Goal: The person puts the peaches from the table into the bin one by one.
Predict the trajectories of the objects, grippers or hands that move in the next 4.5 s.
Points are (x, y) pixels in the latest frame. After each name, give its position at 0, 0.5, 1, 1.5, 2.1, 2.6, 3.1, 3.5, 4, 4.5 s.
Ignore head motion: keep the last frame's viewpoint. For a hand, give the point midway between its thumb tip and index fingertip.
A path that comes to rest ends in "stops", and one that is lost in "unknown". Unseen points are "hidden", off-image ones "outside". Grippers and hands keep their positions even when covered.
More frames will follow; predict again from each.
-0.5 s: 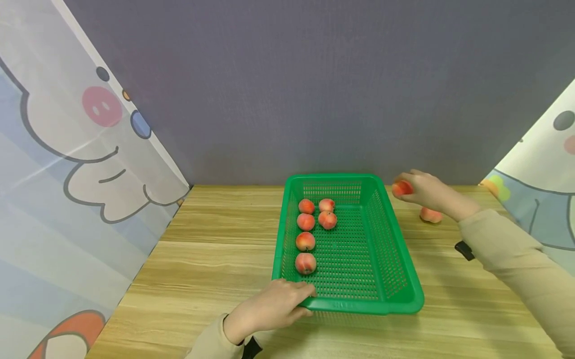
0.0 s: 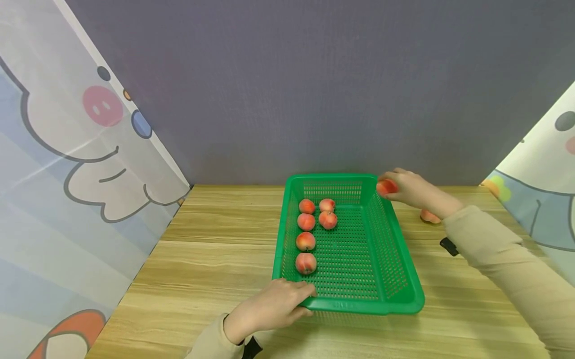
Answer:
red-orange peach: (386, 187) (367, 190) (351, 197) (338, 206) (328, 219) (327, 229) (328, 236) (328, 240) stops
right hand: (386, 190) (366, 193) (349, 200) (333, 212) (326, 222) (327, 235) (335, 238) (326, 246) stops

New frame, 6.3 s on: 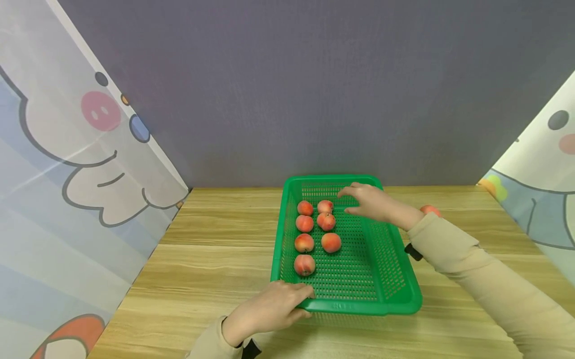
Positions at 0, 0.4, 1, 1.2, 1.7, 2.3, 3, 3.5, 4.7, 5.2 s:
right hand: (343, 207) (369, 195) (400, 189) (405, 191) (414, 195) (419, 201) (424, 206) (424, 208) (429, 214) (430, 214)

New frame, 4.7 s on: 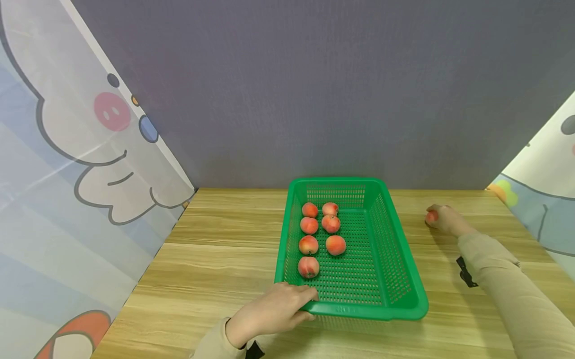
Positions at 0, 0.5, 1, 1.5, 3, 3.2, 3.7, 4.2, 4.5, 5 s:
pinkish peach: (434, 217) (434, 218) (433, 216) (432, 210) (415, 196) (410, 196) (398, 197) (386, 201) (379, 202) (365, 207)
right hand: (436, 218) (437, 218) (435, 217) (433, 212) (418, 198) (412, 198) (399, 200) (387, 205) (381, 207) (366, 215)

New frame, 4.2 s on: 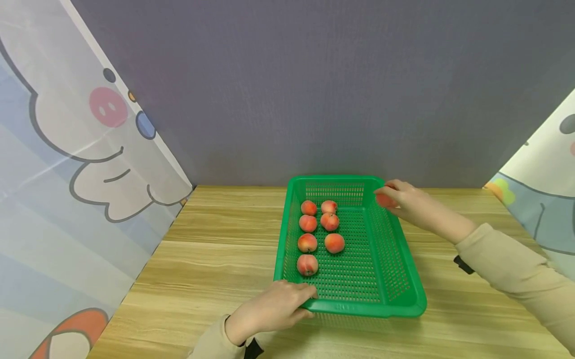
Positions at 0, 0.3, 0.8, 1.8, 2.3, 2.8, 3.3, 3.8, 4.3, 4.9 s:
pinkish peach: (386, 199) (379, 201) (365, 206) (338, 230) (335, 241) (332, 252) (332, 260) (332, 264) stops
right hand: (386, 204) (381, 206) (366, 213) (336, 239) unknown

